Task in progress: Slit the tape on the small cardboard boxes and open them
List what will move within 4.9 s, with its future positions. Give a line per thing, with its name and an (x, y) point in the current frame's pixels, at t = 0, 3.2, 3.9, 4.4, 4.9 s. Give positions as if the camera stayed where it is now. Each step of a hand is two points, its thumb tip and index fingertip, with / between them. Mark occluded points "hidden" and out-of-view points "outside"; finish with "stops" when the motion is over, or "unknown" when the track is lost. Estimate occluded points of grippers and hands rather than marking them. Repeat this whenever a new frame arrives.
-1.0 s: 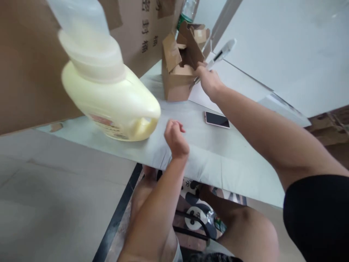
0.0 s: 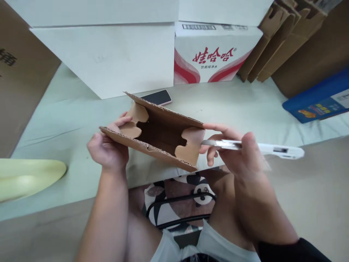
white utility knife: (256, 148) (232, 156) (214, 160) (206, 171) (236, 164)
small brown cardboard box: (158, 135) (169, 115) (171, 116) (164, 132) (167, 133)
right hand: (238, 132)/(198, 131) (209, 131)/(203, 133) (187, 146)/(198, 137) (178, 157)/(180, 152) (188, 143)/(185, 146)

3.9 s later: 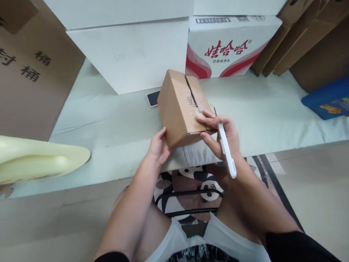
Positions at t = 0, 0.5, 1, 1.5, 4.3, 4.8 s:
white utility knife: (226, 148) (218, 157) (249, 148) (246, 142) (237, 144) (235, 135)
small brown cardboard box: (184, 108) (179, 120) (181, 122) (180, 123) (184, 164) (183, 160)
left hand: (168, 128)/(172, 125) (166, 143)/(166, 125) (195, 161)/(190, 142) (193, 164)/(187, 142) (159, 129)/(156, 134) (134, 132)/(159, 125)
right hand: (200, 134)/(210, 127) (191, 144)/(193, 139) (201, 130)/(198, 133) (200, 134)/(201, 140) (225, 139)/(211, 134) (218, 124)/(224, 121)

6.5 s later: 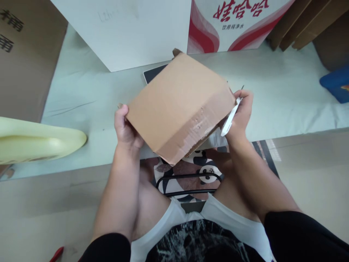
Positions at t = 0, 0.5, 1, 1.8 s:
white utility knife: (231, 116) (236, 124) (197, 140) (224, 138)
small brown cardboard box: (179, 108) (169, 96) (179, 93) (157, 116)
left hand: (126, 103)/(135, 110) (118, 102)/(131, 99) (130, 103)/(144, 102) (105, 112)/(116, 112)
right hand: (218, 102)/(226, 100) (219, 109)/(232, 108) (182, 135)/(198, 123) (205, 124)/(221, 121)

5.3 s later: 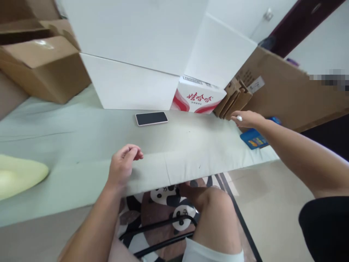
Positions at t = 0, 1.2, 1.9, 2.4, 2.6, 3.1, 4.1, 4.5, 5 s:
white utility knife: hidden (118, 102) (220, 174) (223, 169) (219, 168) (216, 167) (206, 168) (227, 170) (213, 189)
small brown cardboard box: (48, 69) (77, 98) (147, 155) (149, 150) (152, 150) (151, 149) (149, 125) (172, 157) (165, 160)
left hand: (138, 148)/(139, 153) (35, 158)/(43, 163) (116, 132)/(128, 127) unknown

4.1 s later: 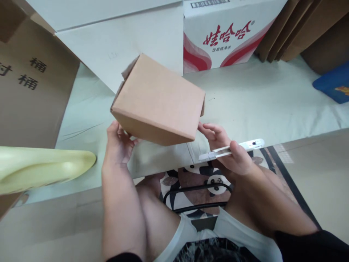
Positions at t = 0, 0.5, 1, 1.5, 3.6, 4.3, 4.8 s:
white utility knife: (233, 150) (277, 161) (243, 185) (253, 154) hidden (248, 185) (241, 157)
small brown cardboard box: (159, 100) (194, 133) (187, 136) (196, 145) (184, 146) (181, 149) (175, 138)
left hand: (118, 119)/(133, 117) (167, 134)/(181, 147) (168, 143)/(168, 124) (186, 159)/(194, 141) (179, 174)/(189, 151) (183, 181)/(186, 164) unknown
right hand: (230, 146)/(202, 127) (285, 168)/(218, 137) (213, 207)/(179, 166) (210, 138)/(214, 141) unknown

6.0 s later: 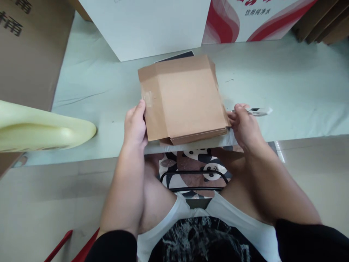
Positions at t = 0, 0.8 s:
white utility knife: (254, 111) (257, 120)
small brown cardboard box: (183, 100) (181, 91)
left hand: (141, 95)/(147, 109) (157, 105)/(155, 102)
right hand: (232, 103)/(238, 110) (233, 114)/(240, 109)

